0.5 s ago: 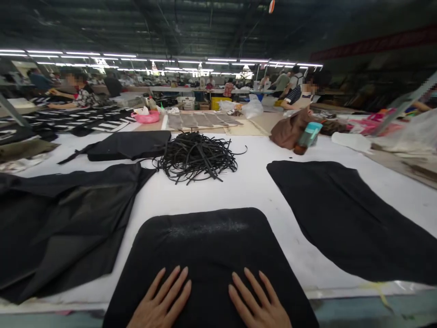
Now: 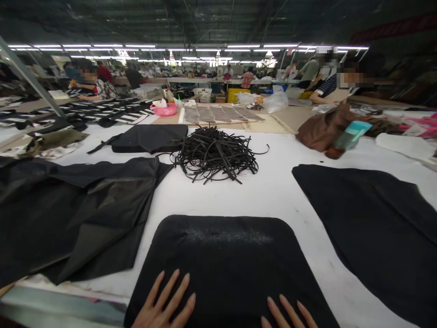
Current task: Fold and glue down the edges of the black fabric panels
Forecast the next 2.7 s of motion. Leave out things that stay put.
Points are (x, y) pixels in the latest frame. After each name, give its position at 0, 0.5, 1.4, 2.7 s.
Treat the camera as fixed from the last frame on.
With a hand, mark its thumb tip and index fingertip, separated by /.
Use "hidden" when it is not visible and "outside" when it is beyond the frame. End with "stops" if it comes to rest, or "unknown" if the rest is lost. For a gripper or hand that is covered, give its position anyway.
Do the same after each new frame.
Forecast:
black fabric panel with glue patch: (225, 282) (225, 282) (223, 282) (222, 273)
left hand: (165, 307)/(195, 297) (178, 245)/(187, 241) (192, 221)/(189, 222) (193, 212)/(188, 215)

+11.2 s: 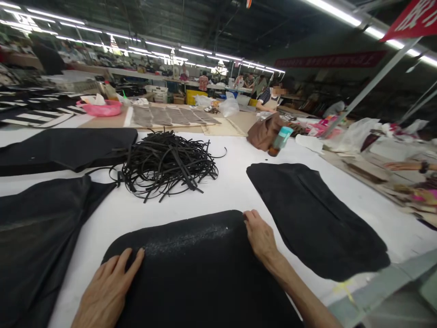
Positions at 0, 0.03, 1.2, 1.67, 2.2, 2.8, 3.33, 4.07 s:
black fabric panel with glue patch: (195, 282) (195, 282) (177, 251) (190, 285) stops
thin black strip: hidden hidden hidden hidden (175, 195) (205, 229) (204, 239) (202, 252)
right hand: (248, 222)/(241, 220) (245, 223)/(239, 223) (229, 211)/(226, 214) (173, 199)/(172, 194) (178, 207)/(177, 211) (227, 250)/(238, 263) (278, 316)/outside (236, 246)/(243, 257)

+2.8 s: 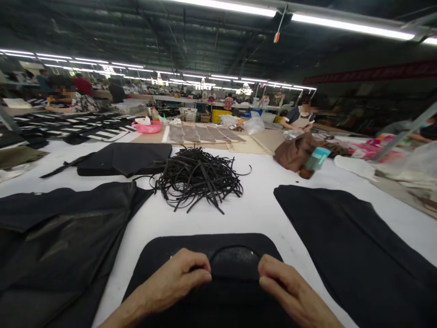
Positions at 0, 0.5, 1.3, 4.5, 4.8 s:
thin black strip: (234, 246) (231, 258) (228, 272) outside (225, 270)
thin black strip: (235, 278) hidden hidden hidden (276, 318)
left hand: (209, 277)/(207, 286) outside (189, 270)/(199, 262) unknown
right hand: (257, 275)/(269, 293) outside (265, 275)/(273, 290) (277, 311)/outside (269, 264)/(278, 282)

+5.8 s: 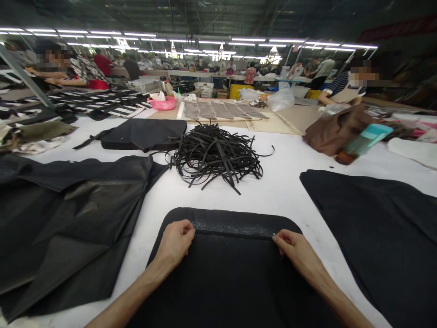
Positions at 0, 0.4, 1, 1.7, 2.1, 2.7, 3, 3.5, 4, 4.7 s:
left hand: (193, 230)/(195, 237) (192, 230)/(194, 237) (191, 232)/(193, 237) (195, 230)/(193, 237) (195, 229)/(192, 237) (192, 228)/(189, 232) (192, 230)/(192, 228) (223, 267)/(230, 247) (226, 278)/(231, 249) (220, 269)/(225, 243)
right hand: (274, 235)/(278, 249) (274, 236)/(277, 248) (274, 236)/(277, 247) (276, 237)/(278, 247) (277, 237)/(278, 246) (277, 237)/(280, 245) (278, 237)/(280, 240) (279, 260)/(257, 237) (271, 260)/(252, 238) (285, 273)/(267, 242)

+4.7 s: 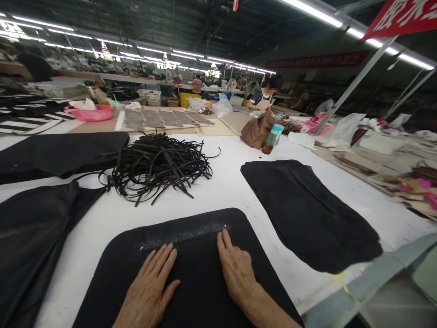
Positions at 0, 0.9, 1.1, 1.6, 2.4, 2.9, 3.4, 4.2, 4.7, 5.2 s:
thin black strip: (229, 277) (229, 277) (229, 277) (208, 261) (193, 228) (197, 225) (196, 226) (194, 228) (193, 229) (189, 230)
left hand: (176, 281)/(177, 252) (150, 295)/(156, 275) (139, 307)/(145, 289) (200, 273)/(203, 288) (138, 244)/(141, 249) (143, 236)/(140, 240) (141, 238)/(140, 241) (141, 236)/(139, 241) (140, 240)/(149, 240) (132, 254)/(147, 241)
right hand: (232, 255)/(218, 233) (239, 243)/(234, 240) (242, 241)/(237, 241) (201, 248)/(201, 258) (226, 221)/(228, 227) (227, 216)/(233, 225) stops

